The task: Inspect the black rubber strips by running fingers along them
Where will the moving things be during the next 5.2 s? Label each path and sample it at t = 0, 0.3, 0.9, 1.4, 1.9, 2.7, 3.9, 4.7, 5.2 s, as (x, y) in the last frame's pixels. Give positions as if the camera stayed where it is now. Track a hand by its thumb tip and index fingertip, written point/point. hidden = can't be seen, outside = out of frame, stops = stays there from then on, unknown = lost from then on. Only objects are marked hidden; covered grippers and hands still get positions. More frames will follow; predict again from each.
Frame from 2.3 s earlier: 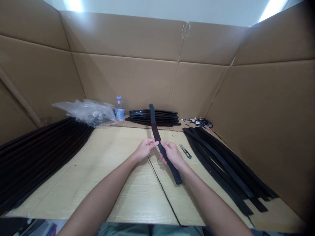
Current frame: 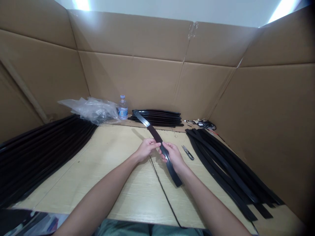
left hand: (161, 144)/(161, 147) (162, 143)/(163, 147) (157, 141)/(155, 146) (157, 141)/(154, 145) (157, 142)/(155, 147) (156, 141)/(152, 148) (159, 142)/(156, 149) stops
right hand: (163, 142)/(163, 147) (164, 141)/(164, 148) (158, 150)/(159, 143) (159, 148)/(161, 144) (157, 150)/(159, 143) (158, 148)/(157, 144) (160, 145)/(162, 146) (160, 147)/(164, 147) (159, 147)/(159, 147)

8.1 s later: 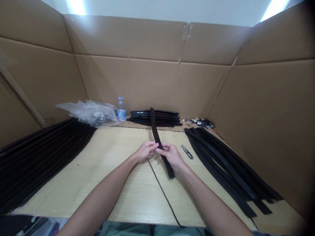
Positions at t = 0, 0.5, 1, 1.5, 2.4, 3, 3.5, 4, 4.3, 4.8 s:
right hand: (157, 150)/(158, 146) (161, 145)/(161, 142) (157, 149)/(159, 146) (157, 147)/(158, 144) (160, 144)/(160, 140) (160, 144)/(161, 147) (156, 150)/(158, 146) (160, 144)/(161, 148) (162, 142)/(160, 153) (161, 144)/(161, 151)

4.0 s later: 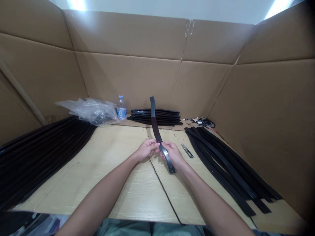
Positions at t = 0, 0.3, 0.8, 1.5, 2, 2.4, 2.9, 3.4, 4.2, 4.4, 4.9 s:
right hand: (161, 143)/(162, 146) (163, 141)/(161, 152) (162, 143)/(161, 150) (162, 141)/(161, 147) (162, 142)/(160, 148) (160, 143)/(161, 150) (158, 147)/(163, 146) (164, 140)/(165, 147) (158, 148)/(159, 144) (157, 150)/(158, 146) (157, 150)/(162, 146)

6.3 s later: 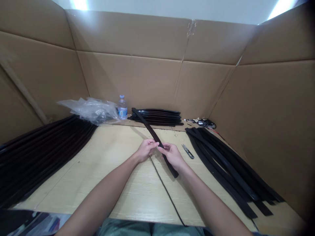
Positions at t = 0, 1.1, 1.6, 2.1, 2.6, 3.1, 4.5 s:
right hand: (158, 148)/(157, 145) (159, 146)/(160, 144) (158, 154)/(160, 148) (163, 142)/(164, 145) (159, 148)/(159, 147) (164, 141)/(163, 147) (159, 148)/(164, 146)

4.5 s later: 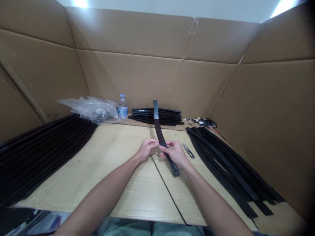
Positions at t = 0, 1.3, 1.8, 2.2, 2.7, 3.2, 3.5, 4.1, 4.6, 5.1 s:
right hand: (160, 147)/(164, 146) (161, 144)/(163, 144) (159, 148)/(159, 144) (162, 144)/(163, 144) (163, 141)/(163, 145) (164, 141)/(164, 145) (161, 145)/(161, 141) (159, 148)/(162, 145) (163, 143)/(162, 143) (163, 143)/(161, 141)

